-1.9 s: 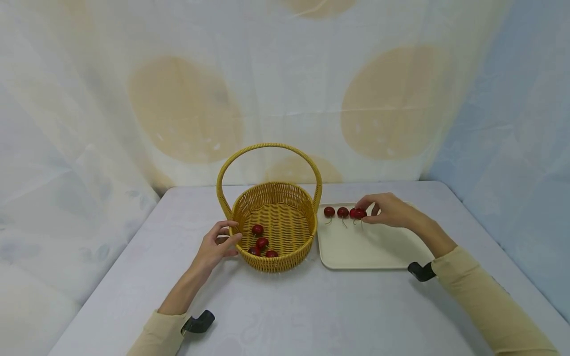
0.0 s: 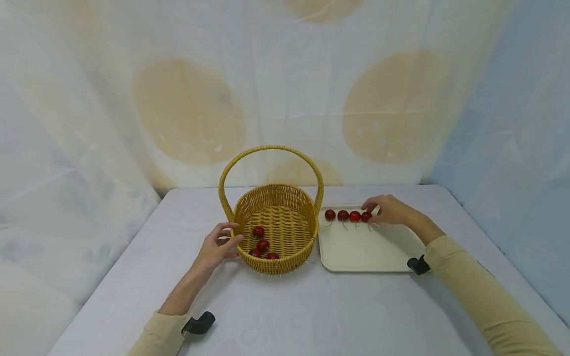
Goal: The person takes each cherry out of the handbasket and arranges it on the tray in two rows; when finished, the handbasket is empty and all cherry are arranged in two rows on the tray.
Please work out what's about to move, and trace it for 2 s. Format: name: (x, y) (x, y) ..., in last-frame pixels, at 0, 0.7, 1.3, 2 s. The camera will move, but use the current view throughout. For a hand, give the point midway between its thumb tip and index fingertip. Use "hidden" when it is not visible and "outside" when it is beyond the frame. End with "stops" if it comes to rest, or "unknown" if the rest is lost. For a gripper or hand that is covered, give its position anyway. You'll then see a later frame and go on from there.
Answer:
right hand: (366, 215) (348, 208) (314, 214) (282, 232)

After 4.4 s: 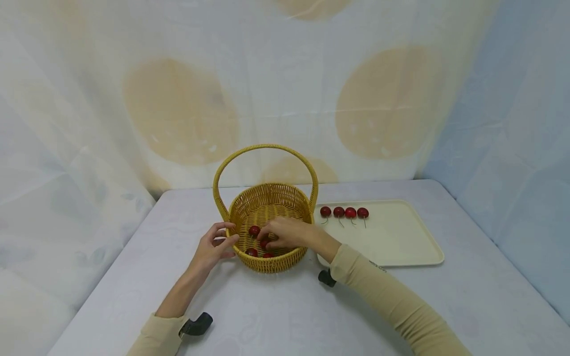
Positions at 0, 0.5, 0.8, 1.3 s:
red cherry: (265, 242) (263, 236) (265, 233) (282, 224)
right hand: (264, 244) (262, 237) (264, 234) (280, 227)

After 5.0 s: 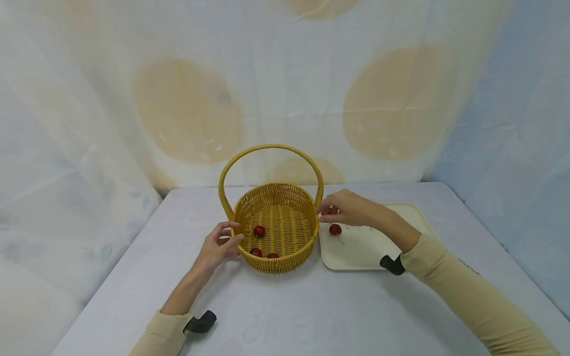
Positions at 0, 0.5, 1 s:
right hand: (319, 219) (303, 224) (292, 226)

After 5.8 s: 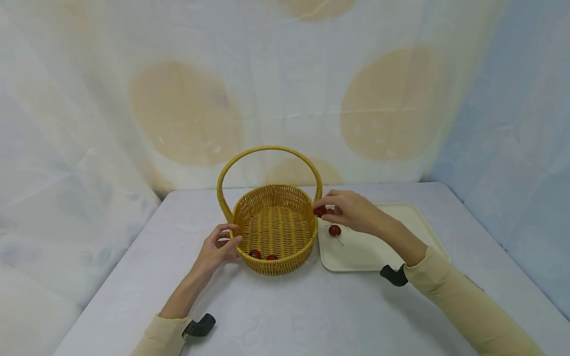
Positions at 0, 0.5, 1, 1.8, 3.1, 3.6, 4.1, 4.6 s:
red cherry: (320, 211) (335, 214) (348, 218) (353, 227) (347, 229) (347, 231) (347, 231) hidden
right hand: (319, 215) (335, 218) (348, 222) (353, 229) (348, 231) (345, 225) (331, 224) (313, 224)

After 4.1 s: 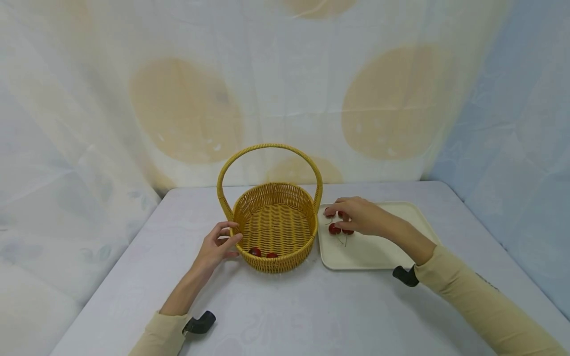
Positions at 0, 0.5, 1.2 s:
right hand: (331, 222) (313, 222) (286, 229)

